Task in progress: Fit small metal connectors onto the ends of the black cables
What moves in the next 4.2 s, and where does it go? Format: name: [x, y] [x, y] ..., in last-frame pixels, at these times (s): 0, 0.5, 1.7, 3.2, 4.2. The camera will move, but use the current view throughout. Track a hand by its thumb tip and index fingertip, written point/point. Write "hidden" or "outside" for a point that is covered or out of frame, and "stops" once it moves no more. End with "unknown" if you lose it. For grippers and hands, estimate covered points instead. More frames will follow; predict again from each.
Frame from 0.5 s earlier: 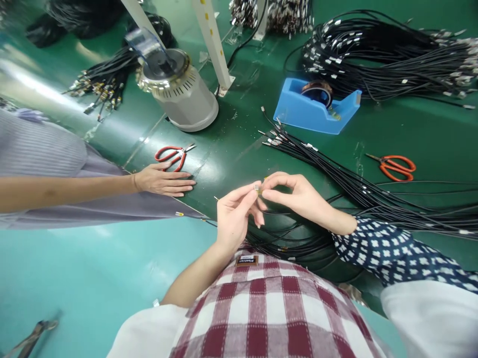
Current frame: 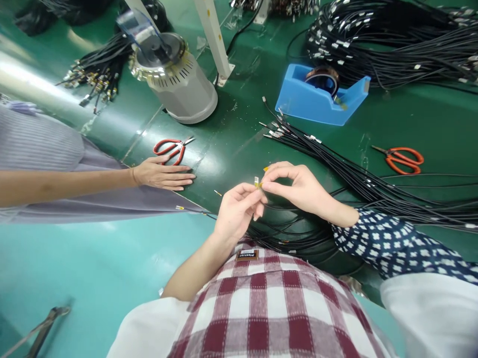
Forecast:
black cable with metal connector: [258, 184] [259, 183] [262, 185] [317, 146] hidden
bunch of black cables: [293, 239] [293, 237] [298, 238] [305, 235] [299, 248]
left hand: [265, 189]/[257, 195] [265, 189]/[263, 197] [269, 188]/[267, 195] [260, 189]/[253, 196] [263, 202]/[263, 207]
right hand: [261, 186]/[263, 191] [261, 186]/[265, 189] [260, 188]/[266, 188] [316, 148]/[320, 150] [259, 179]/[261, 183]

